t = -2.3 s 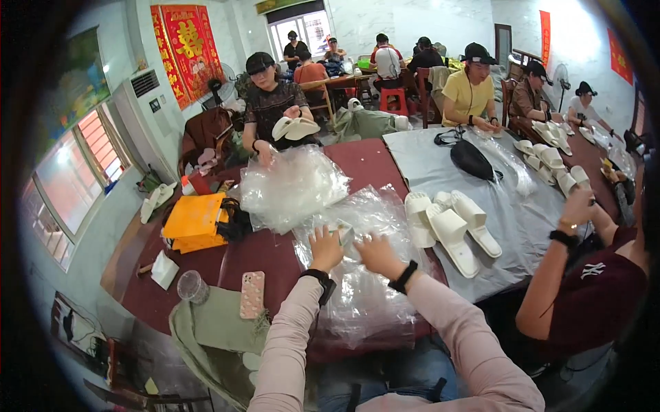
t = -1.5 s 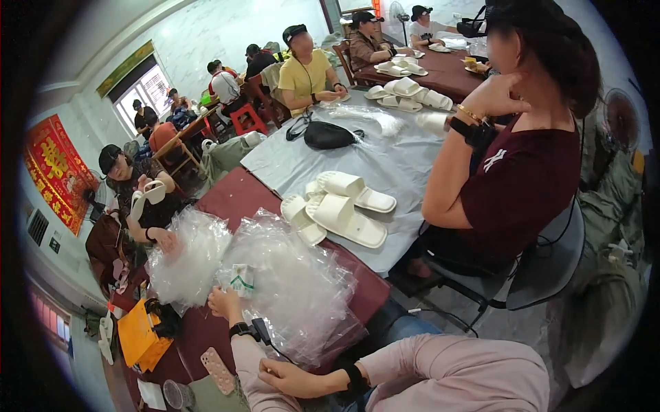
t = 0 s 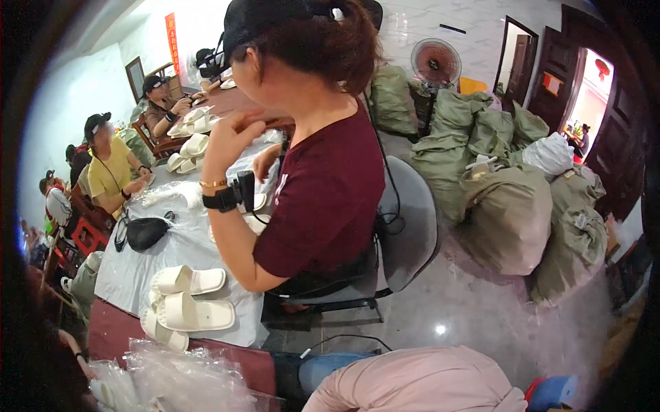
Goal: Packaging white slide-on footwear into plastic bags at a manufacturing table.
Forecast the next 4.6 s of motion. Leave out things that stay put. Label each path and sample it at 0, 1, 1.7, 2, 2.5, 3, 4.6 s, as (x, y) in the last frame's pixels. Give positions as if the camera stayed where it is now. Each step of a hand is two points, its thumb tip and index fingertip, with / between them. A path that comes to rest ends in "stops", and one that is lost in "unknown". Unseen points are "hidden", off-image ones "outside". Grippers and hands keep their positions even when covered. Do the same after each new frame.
left hand: (233, 284)/(222, 274) (262, 383)/(256, 382) (253, 381)/(258, 377) (295, 387)/(290, 382) (244, 372)/(240, 367) (236, 376)/(237, 374) outside
right hand: outside (145, 343)/(146, 338) (161, 316)/(153, 301) (158, 326)/(144, 318) (150, 319)/(138, 302) (161, 301)/(160, 287) (198, 297)/(195, 289)

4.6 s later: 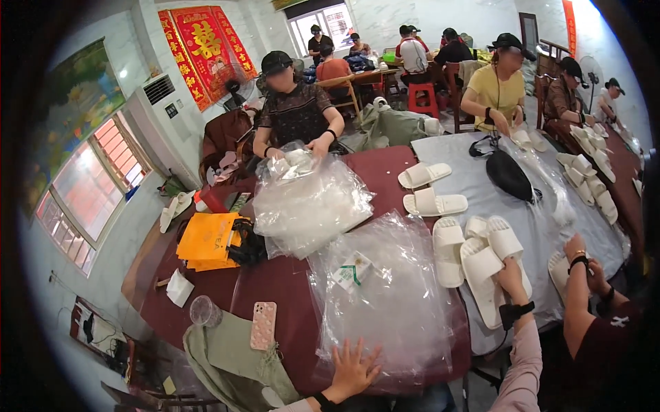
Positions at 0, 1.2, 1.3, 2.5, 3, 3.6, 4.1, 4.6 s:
white slide sandal: (482, 280) (414, 411) (413, 411) outside (420, 383) (429, 374) (454, 373) outside
white slide sandal: (506, 248) (432, 363) (431, 366) (433, 372) (470, 356) (479, 342) (496, 350) (424, 395)
left hand: (380, 368)/(379, 348) (379, 350)/(384, 330) (379, 349)/(384, 330) (383, 328)/(402, 308) (427, 337)/(437, 311) (416, 341)/(428, 311) (386, 324)/(390, 303) (419, 346)/(413, 315)
right hand: (496, 267)/(500, 260) (440, 391)/(436, 377) (438, 393)/(433, 379) (432, 391)/(434, 386) (444, 373)/(448, 369) (463, 353)/(469, 337) (487, 355)/(495, 341) outside/(446, 397)

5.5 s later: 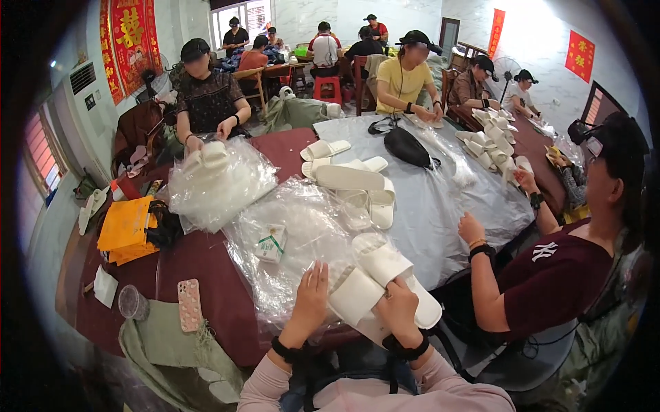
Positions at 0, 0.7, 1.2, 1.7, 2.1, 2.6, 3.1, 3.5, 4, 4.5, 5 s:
white slide sandal: (358, 302) (353, 306) (354, 301) (349, 286) (347, 275) (360, 270) (334, 284) (311, 285) (315, 285) (319, 288) (326, 278)
white slide sandal: (394, 274) (382, 269) (377, 259) (377, 261) (394, 262) (403, 266) (387, 284) (357, 279) (361, 278) (379, 277) (371, 269)
left hand: (322, 293)/(324, 265) (337, 275)/(335, 250) (341, 283)/(344, 259) (325, 301)/(304, 269) (302, 290)/(283, 257) (291, 272)/(271, 245) (320, 298)/(299, 268) (310, 296)/(294, 284) (307, 292)/(299, 283) (312, 298)/(307, 289) (316, 283)/(315, 276)
right hand: (381, 293)/(380, 285) (369, 296)/(374, 294) (364, 276)/(365, 274) (369, 263)/(368, 237) (366, 264)/(357, 247) (375, 257)/(375, 241) (354, 267)/(355, 244) (349, 281)/(349, 251) (359, 292)/(369, 259) (394, 280)/(389, 279) (385, 268)/(380, 271)

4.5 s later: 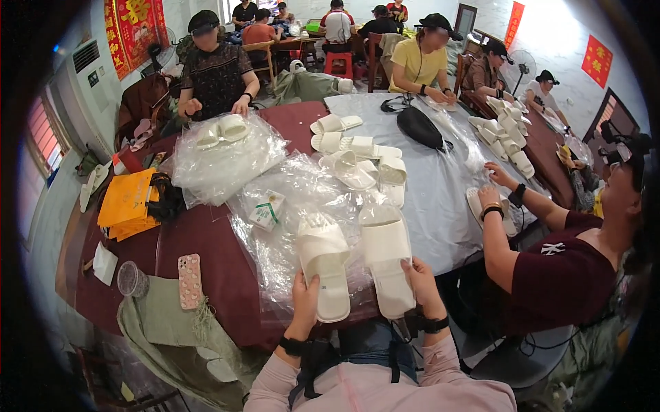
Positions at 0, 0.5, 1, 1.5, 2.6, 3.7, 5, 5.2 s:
white slide sandal: (325, 266) (332, 255) (328, 245) (320, 254) (340, 241) (361, 231) (300, 248) (300, 248)
white slide sandal: (387, 257) (379, 249) (371, 234) (365, 234) (374, 230) (374, 230) (347, 259) (347, 260)
clear plastic bag: (309, 237) (309, 237) (309, 237) (309, 237) (309, 237) (308, 241) (320, 250) (322, 250)
left hand: (317, 276)/(312, 266) (323, 260)/(321, 253) (318, 240)/(296, 221) (306, 245)/(287, 224) (320, 227)/(319, 221) (347, 285)/(352, 279) (359, 323)/(371, 303) (362, 320)/(369, 303)
right hand: (402, 262)/(396, 261) (393, 249)/(387, 251) (387, 229)/(381, 230) (379, 228)/(372, 228) (353, 291)/(352, 260) (350, 281)/(362, 253) (360, 263)/(368, 249) (362, 257)/(370, 244)

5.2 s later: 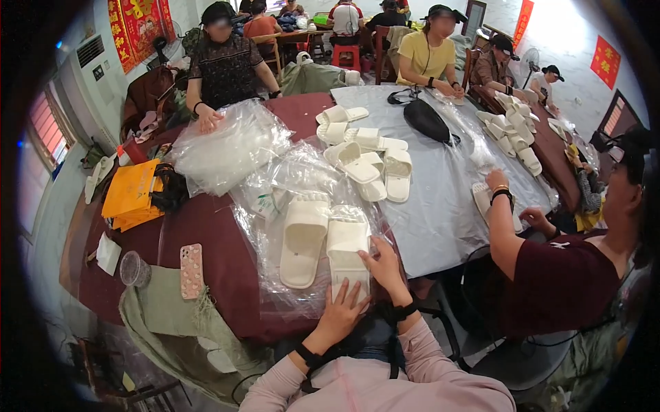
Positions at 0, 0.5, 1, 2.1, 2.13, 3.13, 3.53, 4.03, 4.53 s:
white slide sandal: (303, 241) (303, 241) (303, 241) (303, 241) (303, 241) (324, 263) (317, 249) (150, 340) (179, 358)
white slide sandal: (349, 252) (344, 250) (339, 243) (358, 228) (358, 228) (356, 229) (349, 236) (194, 338) (199, 356)
clear plastic bag: (322, 242) (320, 240) (321, 233) (331, 248) (331, 248) (334, 242) (325, 246) (173, 339) (192, 356)
left hand: (361, 314)/(369, 296) (353, 307)/(359, 291) (350, 294)/(355, 277) (330, 302)/(321, 298) (328, 301)/(318, 297) (333, 303)/(330, 305) (334, 284)/(333, 283) (156, 362)/(163, 350) (140, 372)/(145, 374)
right hand: (363, 250)/(372, 236) (369, 241)/(368, 239) (365, 261)/(364, 265) (399, 280)/(404, 275) (390, 288)/(396, 281) (361, 308)/(348, 287) (375, 286)/(380, 270) (386, 303)/(406, 277) (358, 289)/(361, 270)

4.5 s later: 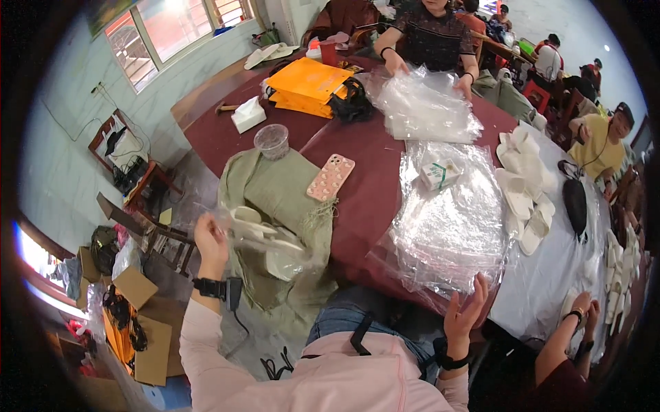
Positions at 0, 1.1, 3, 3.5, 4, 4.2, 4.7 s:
small white and green box: (440, 174) (440, 174) (449, 161) (444, 158) stops
left hand: (208, 217)/(210, 222) (433, 270)/(442, 246) (442, 176)/(447, 161) (417, 167)/(415, 153) (338, 190)/(328, 169) (353, 196)/(347, 171) (438, 280)/(446, 261)
right hand: (458, 293)/(476, 280) (432, 281)/(449, 266) stops

